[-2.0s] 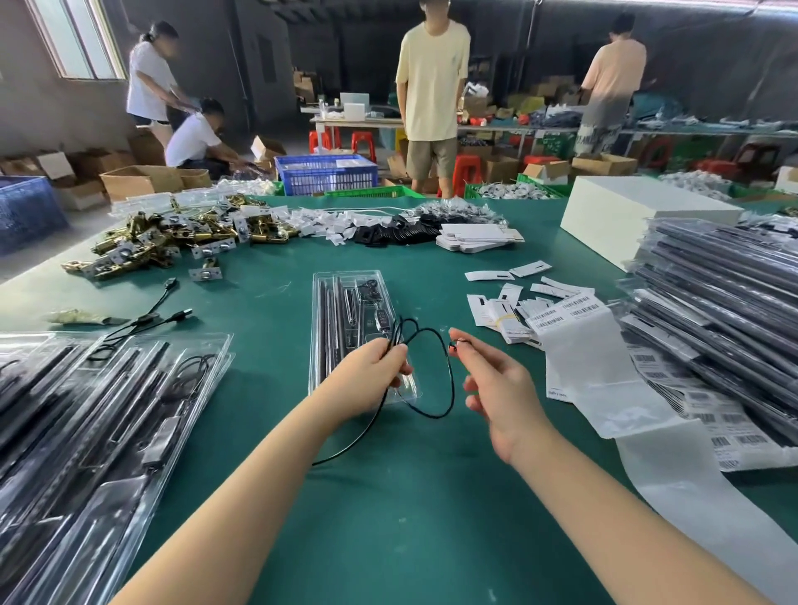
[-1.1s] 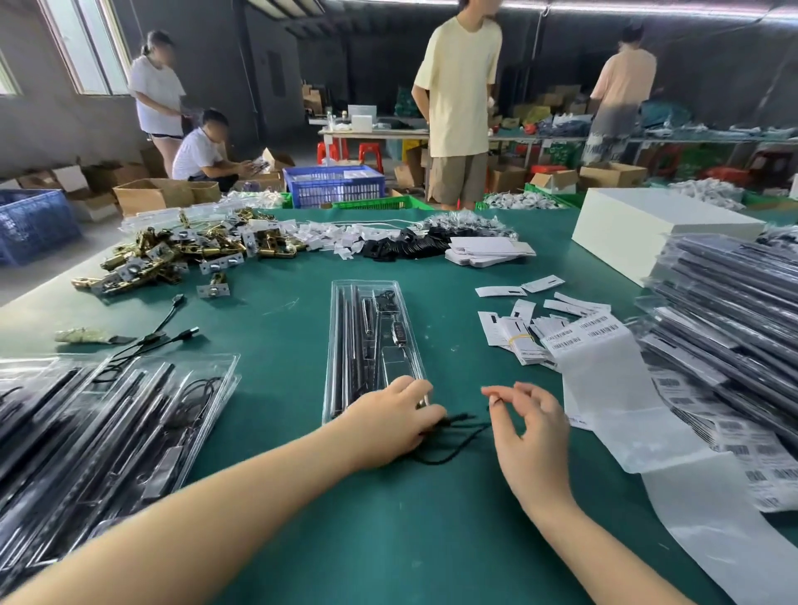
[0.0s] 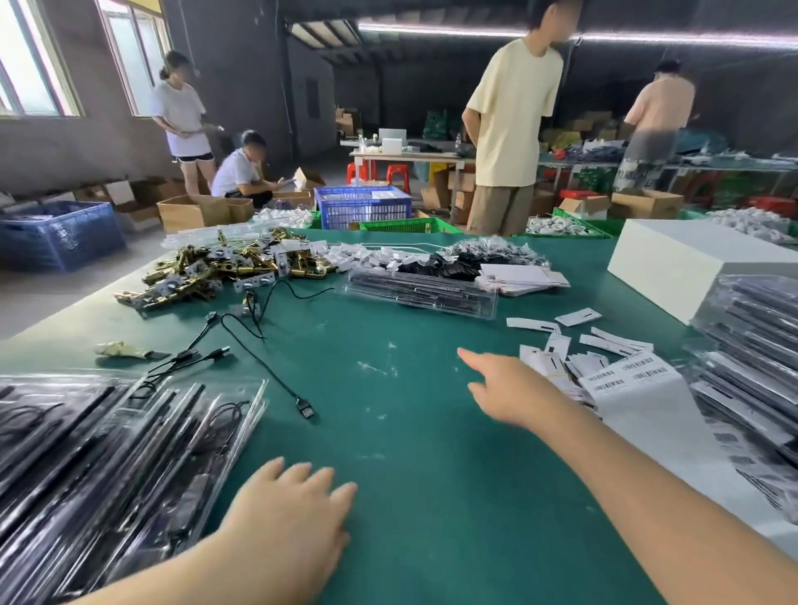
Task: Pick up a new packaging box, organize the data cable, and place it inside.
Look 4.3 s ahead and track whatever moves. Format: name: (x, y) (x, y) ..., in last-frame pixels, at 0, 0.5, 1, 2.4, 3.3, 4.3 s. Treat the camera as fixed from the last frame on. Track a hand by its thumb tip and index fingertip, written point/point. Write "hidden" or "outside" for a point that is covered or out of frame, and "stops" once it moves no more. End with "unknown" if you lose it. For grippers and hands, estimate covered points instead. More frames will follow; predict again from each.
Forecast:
black USB data cable: (247, 334) (267, 332) (342, 263) hidden (339, 304) (339, 304)
clear plastic packaging box with black rods: (168, 480) (168, 480) (168, 480) (270, 511) (459, 368) (380, 470)
black USB data cable: hidden hidden hidden hidden (520, 552) (598, 426)
left hand: (363, 576)/(373, 501) (327, 407)/(343, 405) (354, 159)/(302, 114) (282, 357)/(295, 353) (411, 365)/(438, 379) (435, 446)/(436, 367)
right hand: (480, 379)/(459, 343) (442, 534)/(437, 485) (452, 555)/(448, 507) (410, 456)/(401, 450) (571, 367)/(449, 394) (468, 437)/(466, 393)

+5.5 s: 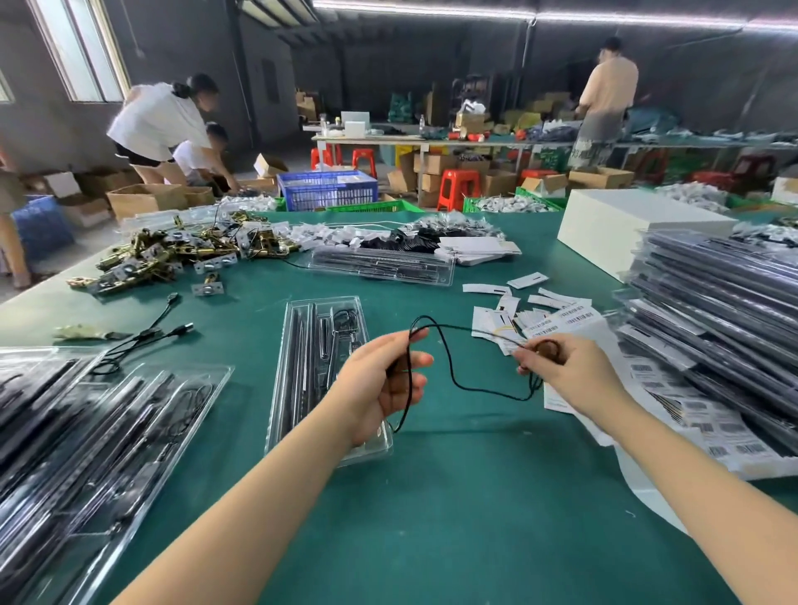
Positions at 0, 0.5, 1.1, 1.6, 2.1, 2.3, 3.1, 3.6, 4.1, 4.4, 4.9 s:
black USB data cable: (468, 362) (515, 326) (499, 322) (417, 351) (395, 341) (398, 342) (415, 336) (387, 331) (392, 342) (414, 334) (391, 326)
left hand: (410, 335)/(429, 333) (395, 351)/(403, 332) (445, 317)/(456, 300) (416, 288)/(431, 291) (399, 291)/(419, 290) (402, 296)/(428, 297) (412, 307)/(430, 296) (365, 285)/(378, 283) (386, 308)/(402, 302) (425, 344)/(431, 327) (402, 314)/(407, 307)
right hand: (514, 352)/(519, 356) (607, 261)/(592, 273) (508, 269)/(492, 248) (429, 311)/(426, 278) (438, 304)/(458, 272) (434, 305)/(428, 302) (409, 306)/(429, 311) (399, 364)/(405, 342) (445, 326)/(446, 305) (423, 315)/(424, 295) (406, 315)/(418, 273)

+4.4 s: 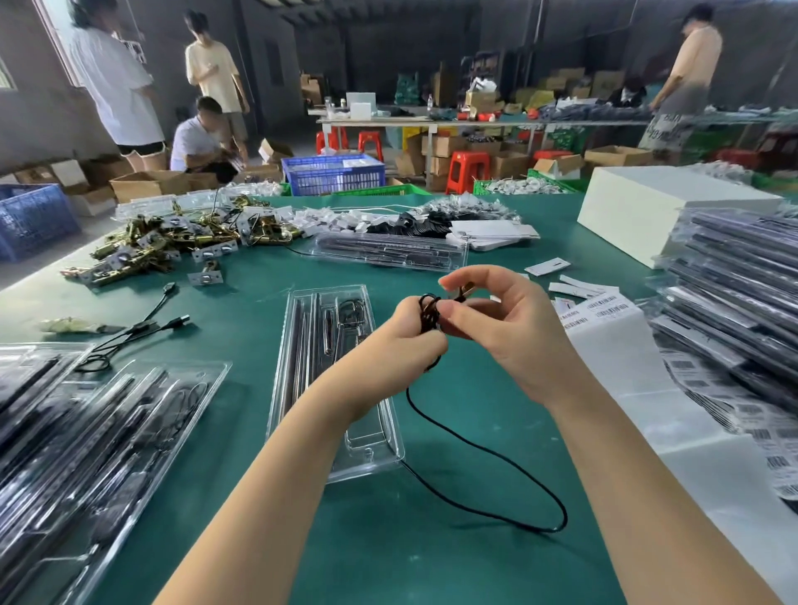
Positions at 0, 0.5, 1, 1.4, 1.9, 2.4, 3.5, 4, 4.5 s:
black USB data cable: (428, 331) (401, 320) (400, 328) (405, 331) (399, 334) (383, 351) (404, 348) (380, 342) (416, 347)
left hand: (440, 341)/(447, 322) (413, 306)/(419, 299) (404, 273)/(412, 301) (415, 279)/(424, 304) (399, 263)/(416, 300) (373, 272)/(368, 297) (404, 262)/(409, 313) (355, 278)/(367, 302) (427, 316)/(416, 341)
right hand: (438, 308)/(440, 286) (418, 308)/(432, 259) (427, 302)/(432, 293) (443, 289)/(445, 284) (398, 323)/(395, 313) (448, 354)/(455, 360) (397, 329)/(396, 342) (387, 364)/(409, 341) (434, 318)/(436, 323)

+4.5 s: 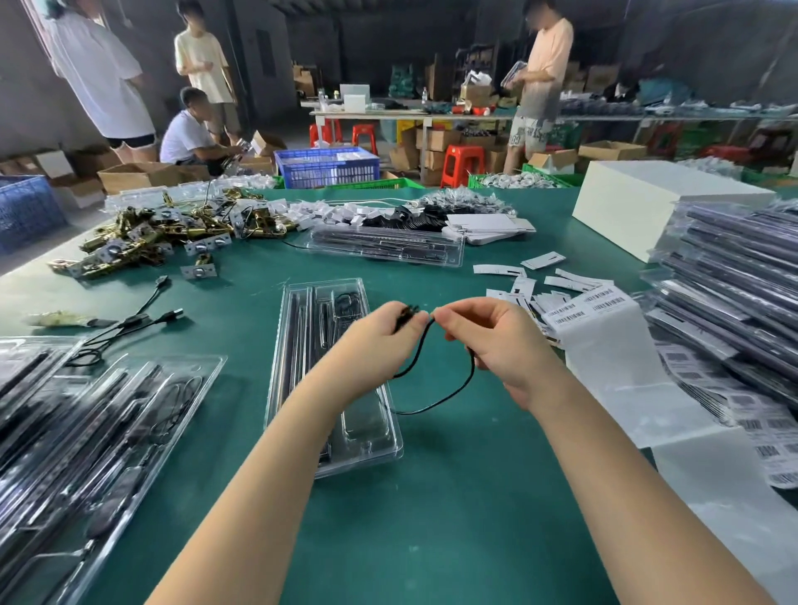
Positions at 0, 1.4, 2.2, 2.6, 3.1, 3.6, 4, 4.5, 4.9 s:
clear plastic packaging box with black rods: (330, 372) (330, 372) (330, 372) (330, 372) (330, 372) (330, 372) (330, 372) (330, 372) (348, 375)
black USB data cable: (414, 339) (390, 360) (423, 363) (426, 360) (430, 366) (428, 367) (441, 374) (447, 365) (443, 378)
left hand: (425, 309)/(414, 334) (408, 337)/(385, 353) (418, 368)/(405, 367) (419, 375)/(417, 325) (408, 395)/(421, 326) (417, 396)/(411, 331) (428, 379)/(419, 388) (426, 379)/(421, 389) (438, 416)/(399, 362)
right hand: (433, 310)/(435, 315) (404, 376)/(414, 364) (431, 346)/(427, 352) (418, 363)/(404, 388) (419, 369)/(429, 405) (420, 367)/(418, 397) (439, 364)/(430, 386) (429, 361)/(439, 404) (437, 361)/(428, 384)

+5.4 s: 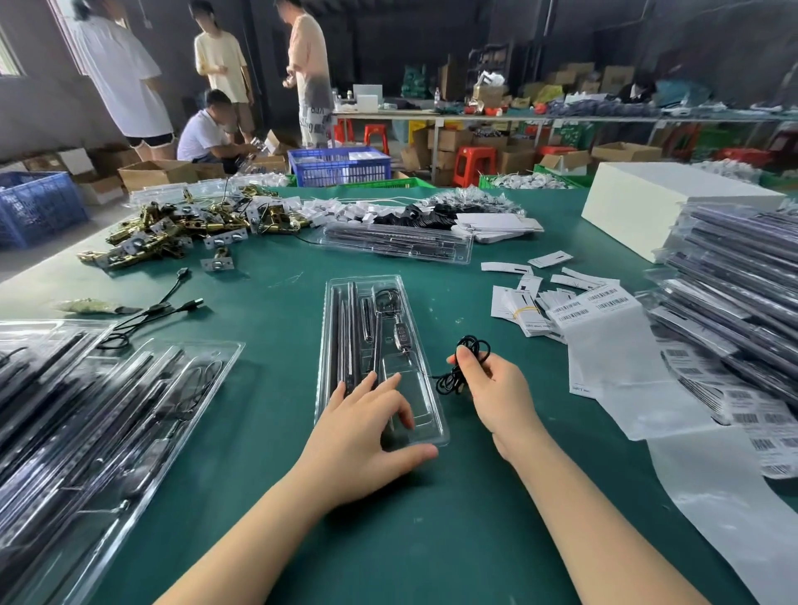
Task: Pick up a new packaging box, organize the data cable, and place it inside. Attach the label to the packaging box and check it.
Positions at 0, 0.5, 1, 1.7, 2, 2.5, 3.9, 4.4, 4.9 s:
clear plastic packaging box with black rods: (375, 357) (365, 357) (357, 358) (347, 357) (349, 360) (358, 359) (364, 337) (362, 333) (357, 339)
black USB data cable: (464, 364) (457, 368) (432, 376) (417, 400) (409, 393) (406, 404) (403, 390) stops
small white label: hidden hidden hidden hidden hidden hidden hidden (498, 291) (474, 338)
left hand: (435, 452)/(408, 427) (407, 416)/(401, 425) (399, 408)/(395, 424) (404, 410)/(402, 422) (420, 421)/(406, 404) (431, 439)/(406, 374) (418, 423)/(403, 366) (418, 423)/(405, 369) (414, 413)/(397, 381)
right hand: (459, 345)/(447, 366) (453, 349)/(440, 366) (421, 358)/(455, 380) (404, 371)/(423, 399) (401, 378)/(418, 394) (402, 381)/(422, 374) (484, 309)/(488, 304) (535, 319)/(522, 316) (481, 347)/(478, 319)

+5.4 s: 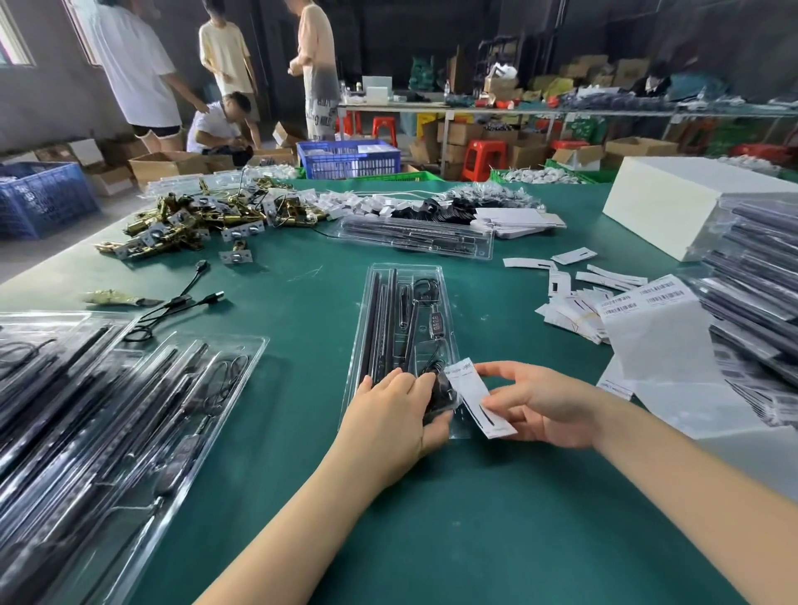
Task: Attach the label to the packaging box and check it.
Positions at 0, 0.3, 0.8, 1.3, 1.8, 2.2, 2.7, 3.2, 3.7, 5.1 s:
clear plastic packaging box with black rods: (405, 346) (405, 345) (405, 345) (404, 345) (405, 344) (406, 344) (405, 343) (415, 346) (431, 345) (374, 327)
small white label: (479, 398) (494, 420) (471, 382) (452, 374) (438, 374) (439, 379) (440, 377) (449, 380) (466, 379) (433, 341)
left hand: (446, 411)/(427, 382) (445, 408)/(429, 378) (446, 413)/(431, 378) (449, 416)/(432, 378) (450, 421)/(430, 384) (457, 434)/(434, 372) (452, 429)/(433, 365) (452, 453)/(427, 398) (477, 413)/(453, 387) (406, 352)/(379, 350)
right hand: (480, 409)/(461, 378) (499, 428)/(462, 408) (473, 394)/(449, 375) (452, 374)/(447, 361) (447, 375)/(445, 363) (454, 382)/(465, 368) (453, 358)/(460, 383) (460, 345)/(468, 366) (472, 339)/(480, 367) (462, 390)/(464, 384)

